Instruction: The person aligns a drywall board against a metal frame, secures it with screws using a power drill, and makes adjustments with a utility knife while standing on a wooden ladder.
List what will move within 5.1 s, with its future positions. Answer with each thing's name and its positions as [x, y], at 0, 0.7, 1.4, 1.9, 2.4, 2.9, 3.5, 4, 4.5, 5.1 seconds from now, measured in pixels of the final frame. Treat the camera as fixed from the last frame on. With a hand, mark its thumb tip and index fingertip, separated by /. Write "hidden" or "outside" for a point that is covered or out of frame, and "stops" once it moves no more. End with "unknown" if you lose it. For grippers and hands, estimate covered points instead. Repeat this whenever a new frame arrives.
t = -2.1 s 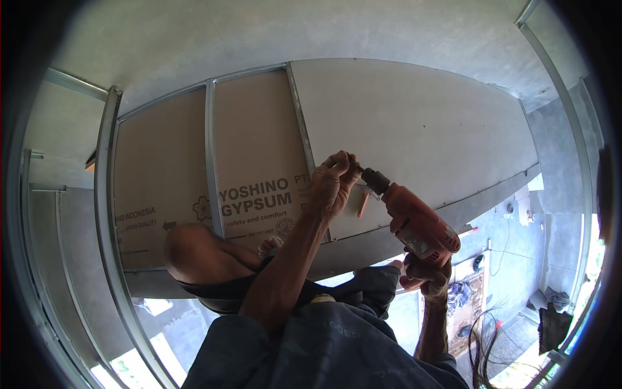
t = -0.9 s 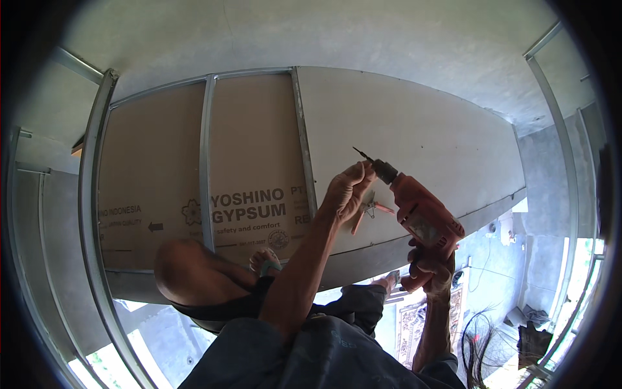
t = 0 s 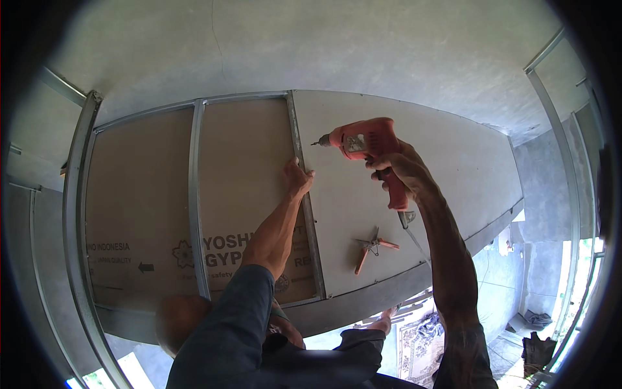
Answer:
red power drill: [369, 144] [353, 138] [349, 138] [349, 138] [347, 138] [343, 133] [342, 132] stops
small black screw: [313, 144] [308, 149] [306, 151] [305, 150] stops
right hand: [375, 165]/[372, 149] [357, 158]/[354, 143] [354, 158]/[351, 144] [355, 158]/[351, 145] [355, 157]/[351, 146] [359, 154]/[350, 140] [367, 149]/[348, 130] [370, 145]/[347, 127] [369, 142]/[347, 128] [370, 141]/[342, 123]

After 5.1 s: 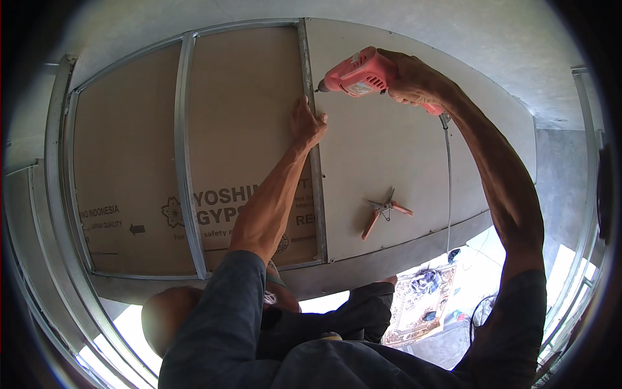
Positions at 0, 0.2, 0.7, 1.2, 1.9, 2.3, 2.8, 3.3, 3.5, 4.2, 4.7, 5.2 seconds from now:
red power drill: [365, 74] [366, 75] [413, 76] [489, 230] [462, 288] [454, 291] [452, 292] [462, 296] [456, 295] [461, 285] [454, 276] [453, 281]
left hand: [324, 115]/[308, 100] [324, 114]/[310, 102] [330, 115]/[308, 95] [322, 113]/[309, 84] [308, 101]/[287, 88] [313, 87]/[299, 86] [322, 105]/[309, 102] [328, 363]/[332, 358] [325, 367]/[328, 362] [323, 354]/[322, 346] [321, 353]/[317, 350] [338, 356]/[343, 351]
right hand: [408, 94]/[372, 64] [404, 89]/[374, 71] [440, 106]/[424, 74] [475, 272]/[483, 242] [444, 316]/[453, 296] [433, 319]/[444, 300] [431, 323]/[442, 299] [436, 322]/[449, 297] [433, 323]/[447, 296] [436, 319]/[449, 285] [432, 312]/[442, 279] [433, 317]/[442, 286]

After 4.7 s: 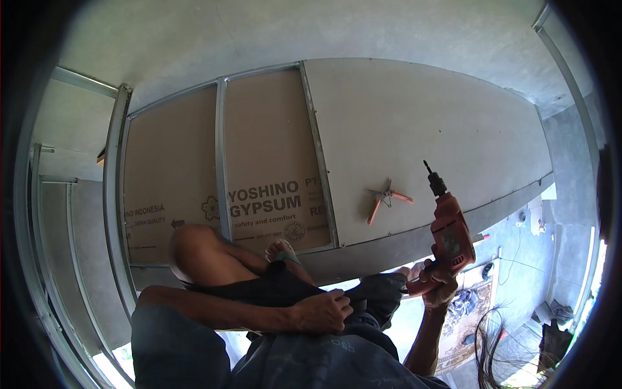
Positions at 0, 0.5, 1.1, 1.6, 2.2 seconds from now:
red power drill: [451, 236] [449, 238] [433, 222] [418, 216] [407, 207]
small black screw: hidden hidden [348, 123] [334, 138] [329, 140]
left hand: [329, 322]/[325, 319] [335, 300]/[340, 294] [349, 114]/[345, 120] [337, 132]/[332, 135] [328, 133]/[325, 136]
right hand: [436, 275]/[443, 244] [437, 277]/[442, 248] [425, 278]/[421, 241] [415, 273]/[416, 232] [408, 258]/[411, 221]

